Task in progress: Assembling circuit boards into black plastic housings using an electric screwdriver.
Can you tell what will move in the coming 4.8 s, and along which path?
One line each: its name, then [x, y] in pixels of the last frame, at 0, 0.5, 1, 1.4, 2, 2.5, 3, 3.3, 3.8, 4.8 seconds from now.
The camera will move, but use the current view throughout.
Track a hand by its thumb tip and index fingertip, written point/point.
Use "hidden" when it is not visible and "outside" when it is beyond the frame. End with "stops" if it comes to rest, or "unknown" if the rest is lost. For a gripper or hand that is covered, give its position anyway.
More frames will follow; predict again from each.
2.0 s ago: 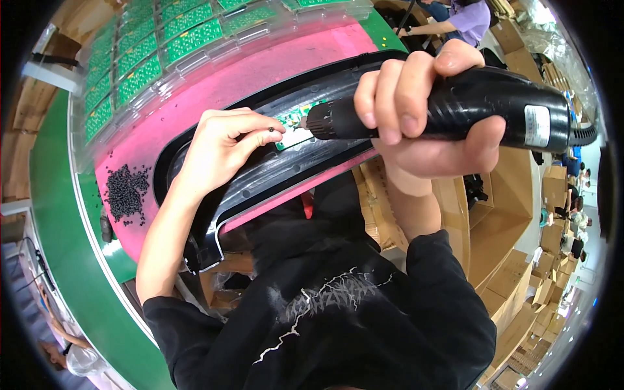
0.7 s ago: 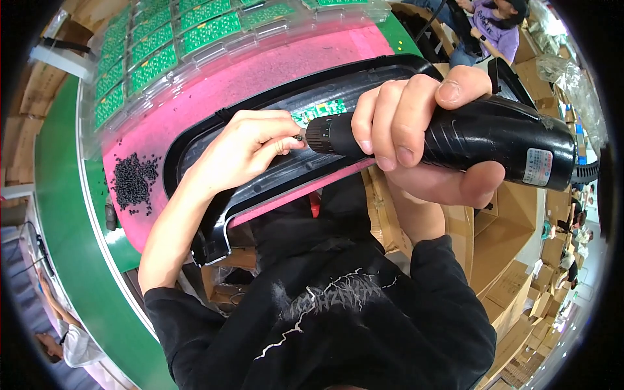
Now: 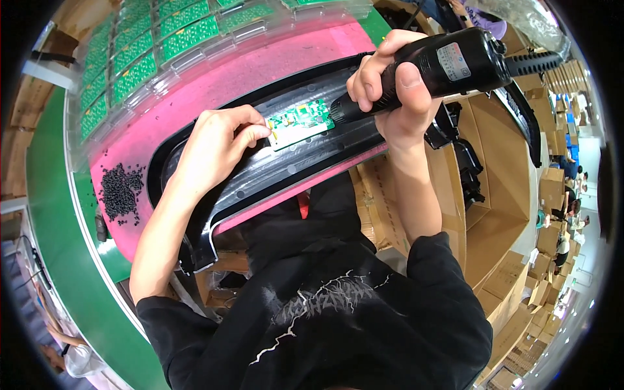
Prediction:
black electric screwdriver: [419, 76] [406, 57] [427, 102] [417, 98] [354, 57] [346, 44] [321, 31] [398, 73] [405, 94] [393, 105]
left hand: [263, 128]/[260, 128] [269, 129]/[265, 129] [275, 138]/[271, 132] [274, 136]/[275, 125] [253, 112]/[254, 102] [246, 112]/[248, 98] [251, 124]/[249, 100] [264, 131]/[268, 101] [259, 124]/[264, 95] [271, 150]/[278, 121]
right hand: [407, 66]/[380, 38] [360, 72]/[344, 52] [476, 125]/[408, 56] [521, 158]/[437, 41] [302, 63]/[276, 37] [263, 62]/[259, 37] [235, 66]/[241, 44] [480, 100]/[333, 5] [511, 158]/[383, 22] [461, 141]/[350, 55]

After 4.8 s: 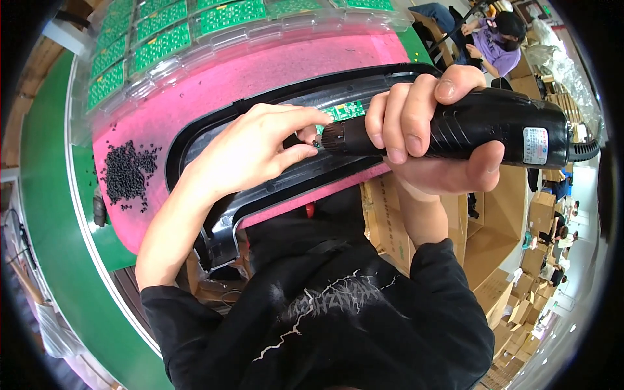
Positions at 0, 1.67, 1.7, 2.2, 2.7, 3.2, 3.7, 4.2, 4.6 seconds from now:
black electric screwdriver: [449, 129] [369, 70] [367, 71] [360, 44] stops
black plastic housing: [312, 161] [310, 147] [309, 148] [294, 146] [43, 258] [66, 296] [95, 359] stops
green circuit board: [337, 119] [323, 135] [325, 139] [295, 159] [34, 271] [69, 306] [77, 331] [98, 373] [98, 373]
black plastic housing: hidden hidden hidden [586, 171] [522, 121] [518, 122] [515, 125] [525, 118] [518, 95]
left hand: [312, 148]/[326, 120] [221, 134]/[211, 116] [225, 139]/[213, 123] [183, 229]/[178, 224] [88, 293]/[75, 282] [66, 289]/[67, 282] unknown
right hand: [516, 176]/[453, 88] [360, 73]/[347, 66] [372, 53]/[355, 54] [545, 160]/[538, 145] [511, 135]/[525, 127] [503, 136]/[518, 125] [505, 136]/[515, 123] [528, 128]/[533, 112] [515, 130]/[522, 97]

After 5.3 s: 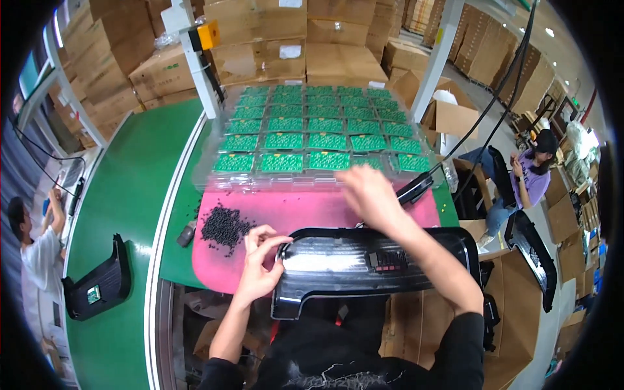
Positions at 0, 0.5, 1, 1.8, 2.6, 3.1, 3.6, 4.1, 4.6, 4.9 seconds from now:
black electric screwdriver: [408, 192] [408, 192] [408, 192] [408, 192] [408, 192] [408, 192] [392, 187] [375, 174] [423, 226] [439, 252]
black plastic housing: [375, 263] [345, 259] stops
green circuit board: [329, 161] [325, 162] [322, 165] [365, 250] stops
bunch of small black screws: hidden hidden hidden hidden hidden hidden hidden hidden [353, 246] [368, 262]
left hand: [279, 262]/[287, 241] [252, 259]/[252, 240] [261, 254]/[251, 221] [345, 262]/[351, 235] [344, 267]/[347, 243] [331, 243]/[330, 223] [245, 229]/[249, 220] [246, 214]/[248, 207] [340, 250]/[347, 238] [349, 254]/[354, 248]
right hand: [346, 197]/[341, 180] [326, 168]/[319, 148] [328, 183]/[327, 139] [388, 262]/[387, 237] [383, 265]/[382, 241] [402, 253]/[406, 218] [409, 166]/[418, 155] [369, 168]/[372, 155] [469, 196]/[445, 188] [510, 244]/[488, 220]

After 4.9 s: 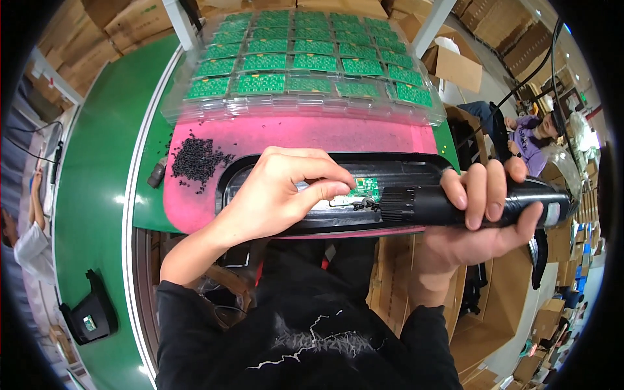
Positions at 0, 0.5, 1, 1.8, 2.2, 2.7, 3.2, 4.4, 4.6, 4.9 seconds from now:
black electric screwdriver: [473, 205] [479, 227] [472, 210] [440, 155] [427, 143] [429, 158] [415, 202] [395, 163] [391, 151] [384, 137]
left hand: [340, 193]/[347, 185] [345, 203]/[354, 195] [341, 198]/[352, 187] [331, 191]/[327, 183] [332, 209]/[331, 194] [332, 205]/[326, 194] [336, 205]/[334, 186] [325, 172]/[312, 175] [326, 171]/[316, 170] [322, 179]/[320, 173]
right hand: [543, 210]/[522, 173] [548, 258]/[535, 210] [526, 247]/[504, 184] [425, 141]/[425, 134] [401, 136]/[403, 128] [423, 151]/[412, 139] [473, 255]/[444, 186] [371, 160]/[375, 138] [362, 149]/[363, 138] [348, 138]/[351, 129]

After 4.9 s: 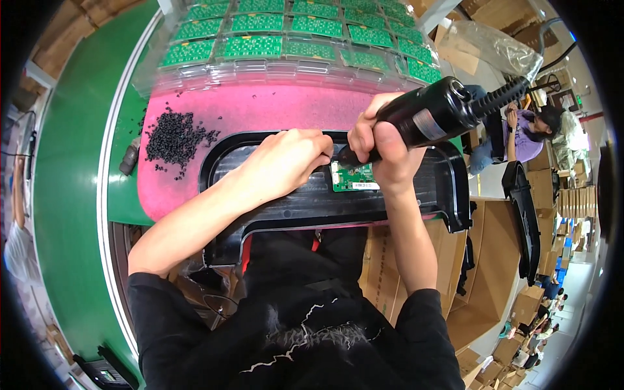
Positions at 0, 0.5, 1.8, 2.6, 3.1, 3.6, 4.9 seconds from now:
black electric screwdriver: [409, 122] [455, 180] [414, 178] [458, 214] [459, 208] [470, 178] [424, 109]
black plastic housing: [333, 183] [333, 183] [333, 183] [333, 183] [333, 183] [333, 183] [355, 185]
green circuit board: [355, 175] [355, 175] [355, 175] [355, 175] [355, 175] [355, 175] [367, 183]
left hand: [326, 161]/[323, 153] [342, 173]/[339, 163] [335, 155]/[330, 149] [341, 185]/[342, 176] [344, 180]/[364, 162] [326, 180]/[337, 161] [210, 246]/[243, 231]
right hand: [374, 120]/[372, 108] [508, 188]/[468, 148] [381, 197]/[375, 160] [485, 266]/[459, 186] [489, 242]/[456, 178] [461, 170]/[456, 150] [519, 161]/[521, 153]

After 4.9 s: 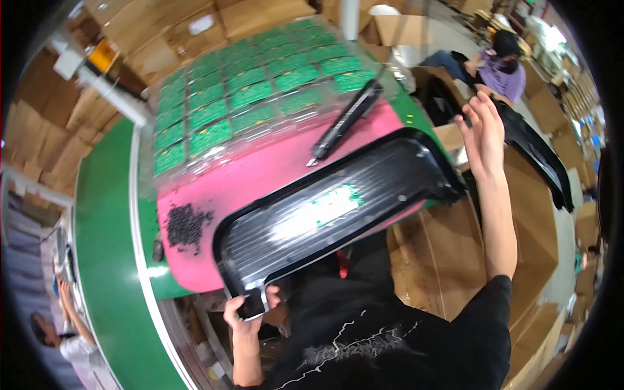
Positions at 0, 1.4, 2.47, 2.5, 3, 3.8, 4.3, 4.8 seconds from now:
black plastic housing: [331, 210] [123, 352] stops
green circuit board: [337, 204] [120, 353] stops
black plastic housing: [534, 151] [488, 146] [339, 201] [339, 200] [318, 206] [323, 211] stops
green circuit board: [353, 81] [353, 81] [353, 81] [353, 81] [344, 85] [282, 186] [321, 190] [324, 196]
left hand: [231, 299]/[258, 281] [150, 246]/[141, 226] [234, 237]/[208, 208] [239, 241]/[214, 212] [212, 243]/[195, 229] [295, 243]/[287, 181] [311, 219]/[304, 178] [310, 221]/[307, 187]
right hand: [474, 101]/[474, 91] [489, 176]/[480, 176] [361, 163]/[359, 148] [359, 136]/[358, 121] [355, 82]/[344, 68] [290, 170]/[276, 154] [350, 198]/[344, 161] [350, 201]/[343, 172]

